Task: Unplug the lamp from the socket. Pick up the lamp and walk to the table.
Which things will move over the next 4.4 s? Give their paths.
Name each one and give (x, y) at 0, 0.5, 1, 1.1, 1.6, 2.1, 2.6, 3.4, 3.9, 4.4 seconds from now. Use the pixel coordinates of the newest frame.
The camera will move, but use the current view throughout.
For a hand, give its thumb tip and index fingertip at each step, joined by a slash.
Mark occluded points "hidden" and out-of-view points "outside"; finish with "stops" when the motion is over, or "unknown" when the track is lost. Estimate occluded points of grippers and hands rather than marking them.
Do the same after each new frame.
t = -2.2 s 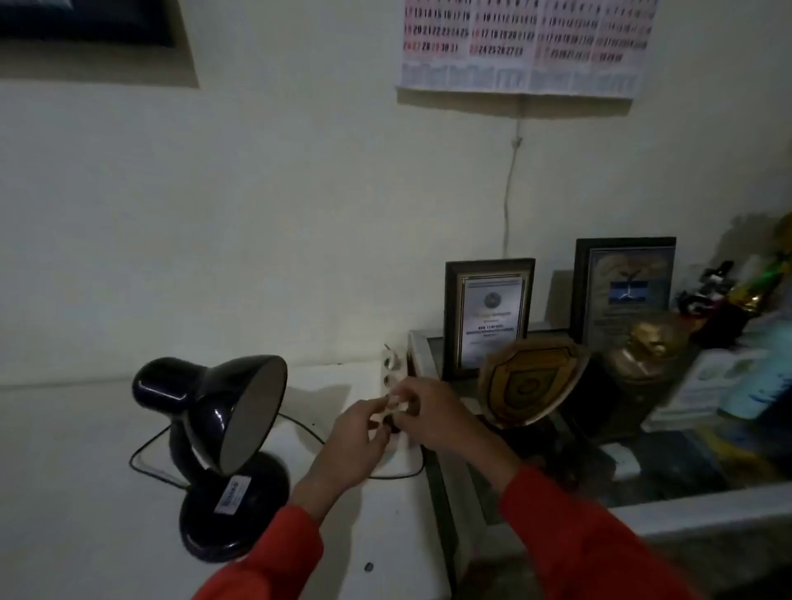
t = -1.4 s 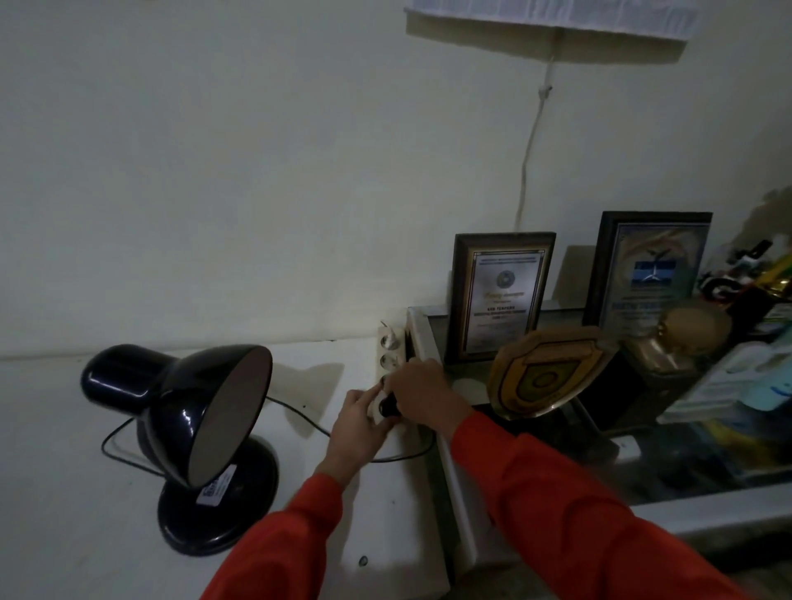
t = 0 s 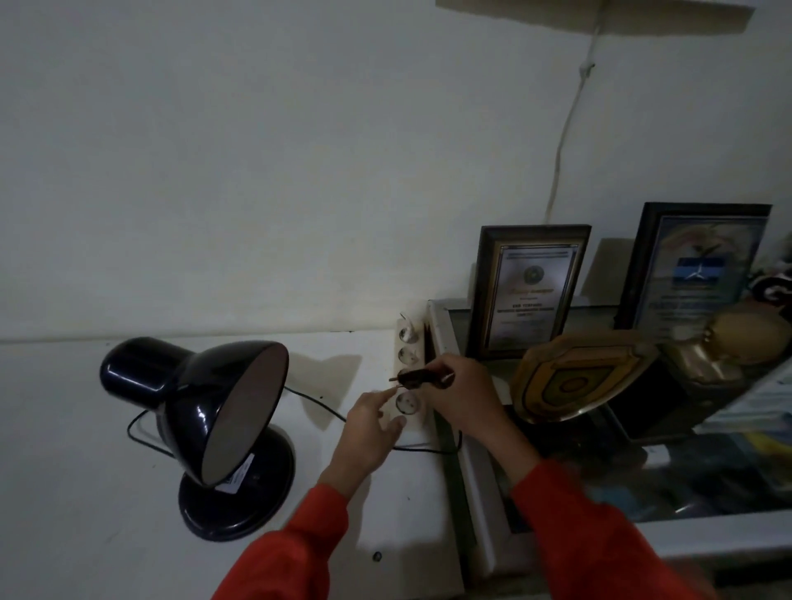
black desk lamp: (210, 428) (210, 428) (210, 428) (196, 431) (212, 426) (233, 431) outside hidden hidden hidden
black two-pin lamp plug: (417, 379) (392, 373) (344, 397) (341, 400) (347, 419) (387, 464) outside hidden hidden hidden
left hand: (403, 415)/(394, 385) (339, 483)/(346, 488) (97, 416)/(126, 386) (105, 405)/(148, 347) (171, 407)/(192, 369) (197, 443)/(175, 381) outside unknown
right hand: (422, 385)/(421, 378) (397, 388)/(389, 382) (341, 414)/(339, 400) (335, 418)/(335, 403) (347, 435)/(335, 419) (385, 489)/(386, 453) outside unknown

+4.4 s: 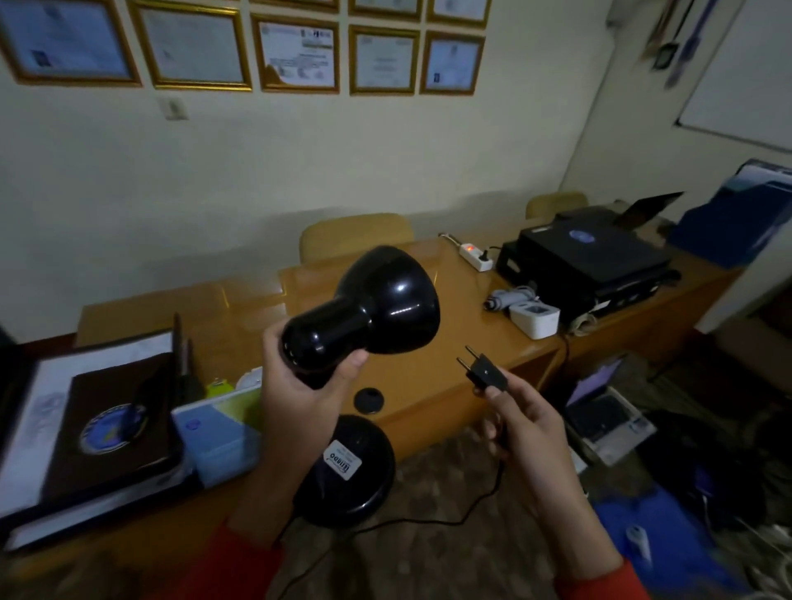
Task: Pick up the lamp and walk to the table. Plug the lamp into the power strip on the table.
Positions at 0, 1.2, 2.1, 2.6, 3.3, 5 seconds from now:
black desk lamp: (351, 356) (460, 227) (460, 242) (455, 247) stops
black two-pin lamp plug: (485, 375) (530, 216) (507, 218) (505, 225) (504, 211) (477, 251)
left hand: (365, 358)/(323, 325) (466, 222)/(447, 212) (463, 252)/(456, 232) (481, 285)/(465, 302) (477, 279)/(470, 271) (478, 283)/(464, 284)
right hand: (486, 388)/(481, 365) (532, 223)/(529, 214) (510, 222)/(504, 217) (507, 230)/(503, 223) (506, 215)/(504, 209) (476, 251)/(476, 247)

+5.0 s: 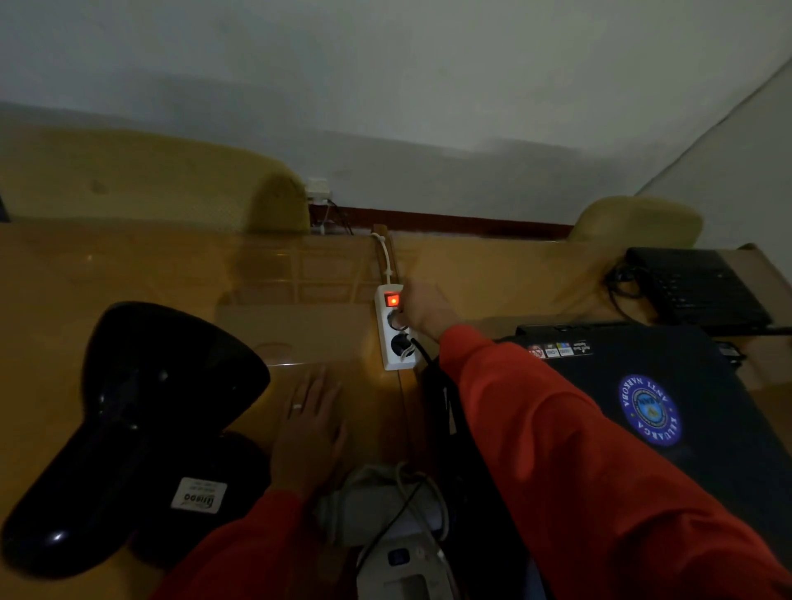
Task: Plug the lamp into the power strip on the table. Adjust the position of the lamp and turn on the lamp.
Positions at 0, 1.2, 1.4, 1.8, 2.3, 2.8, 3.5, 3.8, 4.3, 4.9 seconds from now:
black desk lamp: (136, 443) (136, 443) (162, 447) (190, 444) (192, 555) outside outside outside outside outside
left hand: (345, 421)/(335, 391) (202, 598)/(227, 588) outside (176, 524)/(196, 481) outside outside/(233, 590) outside/(222, 592) outside/(222, 588) outside/(224, 573) outside/(228, 566)
right hand: (398, 322)/(405, 307) (259, 490)/(270, 465) (129, 591)/(208, 492) (144, 549)/(179, 498) outside/(235, 575) outside outside outside outside outside

